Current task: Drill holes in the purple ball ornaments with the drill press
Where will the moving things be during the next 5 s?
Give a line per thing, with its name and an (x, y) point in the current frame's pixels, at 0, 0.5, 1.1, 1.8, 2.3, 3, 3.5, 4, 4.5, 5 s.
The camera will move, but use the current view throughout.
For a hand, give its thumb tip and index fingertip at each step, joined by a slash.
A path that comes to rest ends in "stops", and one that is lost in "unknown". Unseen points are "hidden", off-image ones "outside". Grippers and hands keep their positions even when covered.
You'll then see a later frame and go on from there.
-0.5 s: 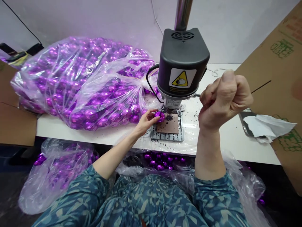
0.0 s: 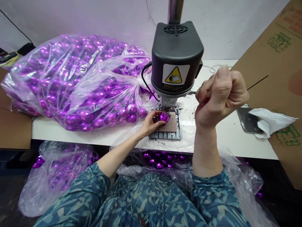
drill press feed lever: (195, 93) (195, 92) (195, 92) (193, 98) (193, 99) (196, 90) (195, 88) (195, 88) (193, 91) (195, 92)
purple ball ornament: (164, 118) (164, 118) (166, 119) (167, 119) (167, 118) (166, 156) hidden hidden hidden hidden
purple ball ornament: hidden hidden hidden hidden hidden hidden hidden (147, 93) (155, 117) (162, 118)
left hand: (165, 122)/(162, 113) (166, 122)/(163, 114) (168, 124)/(165, 114) (169, 124)/(165, 115) (169, 124)/(164, 115) (172, 165)/(169, 154) unknown
right hand: (229, 66)/(214, 97) (223, 65)/(213, 97) (222, 59)/(214, 90) (207, 103)/(207, 120) (200, 111)/(203, 125) (223, 49)/(213, 83) (226, 51)/(215, 86) (226, 56)/(216, 89) (226, 57)/(215, 90) (225, 61)/(216, 91)

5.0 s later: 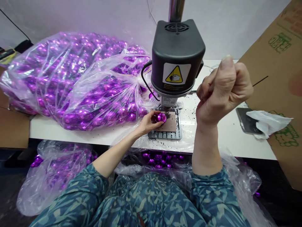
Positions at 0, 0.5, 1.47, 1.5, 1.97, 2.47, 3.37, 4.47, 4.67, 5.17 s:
drill press feed lever: (195, 91) (195, 91) (193, 99) (193, 99) (193, 101) (196, 91) (196, 89) (195, 92) stops
purple ball ornament: (161, 118) (165, 119) (166, 119) (166, 119) (166, 119) (168, 151) hidden hidden hidden hidden
purple ball ornament: (152, 96) (152, 96) (152, 96) (152, 96) (152, 96) (152, 96) (147, 92) (163, 115) (162, 115) (166, 118)
left hand: (163, 122)/(161, 113) (169, 123)/(166, 114) (169, 124)/(164, 115) (169, 124)/(164, 115) (169, 124)/(164, 115) (173, 154)/(172, 145) (152, 95)/(148, 90) (163, 120)/(160, 111) (165, 121)/(161, 110) (168, 125)/(165, 114)
right hand: (228, 60)/(217, 91) (227, 61)/(216, 92) (207, 106)/(208, 123) (205, 107)/(207, 123) (199, 113)/(202, 127) (226, 52)/(216, 87) (228, 60)/(215, 94) (226, 67)/(215, 95) stops

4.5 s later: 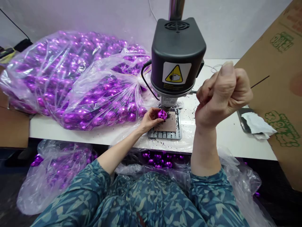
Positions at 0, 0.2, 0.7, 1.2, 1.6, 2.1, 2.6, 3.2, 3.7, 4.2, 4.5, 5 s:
drill press feed lever: (195, 92) (195, 92) (195, 92) (195, 92) (194, 96) (193, 98) (195, 91) (194, 91) (195, 90) (195, 90) (194, 92) (195, 93)
purple ball ornament: (162, 115) (162, 115) (166, 118) (166, 118) (166, 118) (166, 118) (160, 121) hidden hidden hidden hidden hidden
purple ball ornament: hidden hidden hidden hidden hidden hidden hidden hidden hidden hidden (149, 112) (158, 119)
left hand: (163, 120)/(160, 110) (164, 121)/(161, 110) (168, 125)/(165, 114) (168, 124)/(164, 114) (168, 125)/(164, 114) (169, 125)/(164, 115) (166, 127)/(160, 118) (148, 119)/(154, 118) unknown
right hand: (227, 66)/(216, 95) (227, 67)/(216, 96) (229, 66)/(217, 96) (229, 71)/(215, 101) (217, 93)/(211, 115) (204, 110)/(206, 124) (226, 57)/(215, 91) (230, 59)/(216, 93) (228, 64)/(214, 97) (230, 65)/(214, 98) (229, 66)/(215, 96) (228, 70)/(215, 98)

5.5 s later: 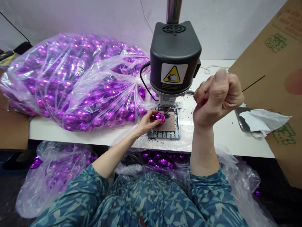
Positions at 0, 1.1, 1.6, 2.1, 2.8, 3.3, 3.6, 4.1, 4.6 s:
purple ball ornament: (142, 93) (142, 93) (142, 93) (142, 93) (142, 93) (144, 92) (148, 109) (160, 115) (165, 118)
left hand: (162, 120)/(159, 113) (168, 123)/(163, 115) (167, 123)/(163, 115) (167, 123)/(163, 114) (147, 112)/(151, 110) (149, 95)/(147, 88) (146, 104)/(148, 103) (160, 114)/(158, 111) (167, 124)/(164, 113)
right hand: (223, 70)/(211, 98) (216, 90)/(208, 109) (204, 104)/(205, 120) (205, 97)/(206, 117) (221, 61)/(208, 93) (221, 64)/(210, 96) (222, 65)/(211, 96) (221, 70)/(211, 97) (219, 75)/(210, 99)

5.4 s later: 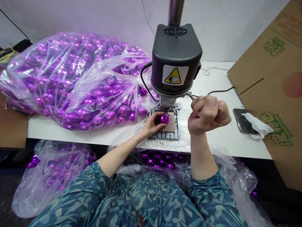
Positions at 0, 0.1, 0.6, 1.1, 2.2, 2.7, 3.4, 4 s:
drill press feed lever: (192, 97) (192, 98) (191, 101) (194, 88) (194, 86) (193, 89) (193, 90) (193, 93)
purple ball ornament: (165, 119) (165, 119) (165, 120) (164, 151) hidden hidden hidden hidden
purple ball ornament: (143, 91) (143, 91) (143, 91) (143, 91) (142, 92) (150, 116) (163, 117) (164, 119)
left hand: (167, 125)/(163, 115) (167, 125)/(163, 115) (166, 124)/(163, 115) (168, 159)/(167, 147) (149, 100)/(145, 90) (155, 115)/(152, 111) (166, 123)/(162, 114) (167, 125)/(164, 114)
right hand: (209, 100)/(206, 118) (206, 103)/(205, 120) (198, 110)/(202, 126) (222, 36)/(213, 75) (222, 40)/(212, 75) (223, 37)/(213, 75) (230, 45)/(215, 77) (221, 59)/(210, 89)

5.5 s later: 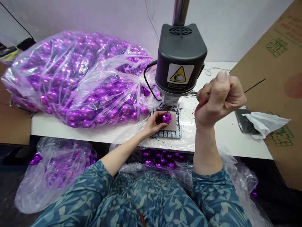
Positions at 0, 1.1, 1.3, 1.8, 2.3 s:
purple ball ornament: (167, 118) (166, 118) (164, 120) (160, 161) hidden
left hand: (168, 124)/(165, 113) (168, 124)/(165, 114) (167, 125)/(162, 116) (157, 166)/(163, 163) (152, 163)/(149, 150)
right hand: (224, 73)/(213, 100) (216, 78)/(210, 103) (224, 44)/(219, 80) (225, 51)/(219, 74) (214, 43)/(224, 64)

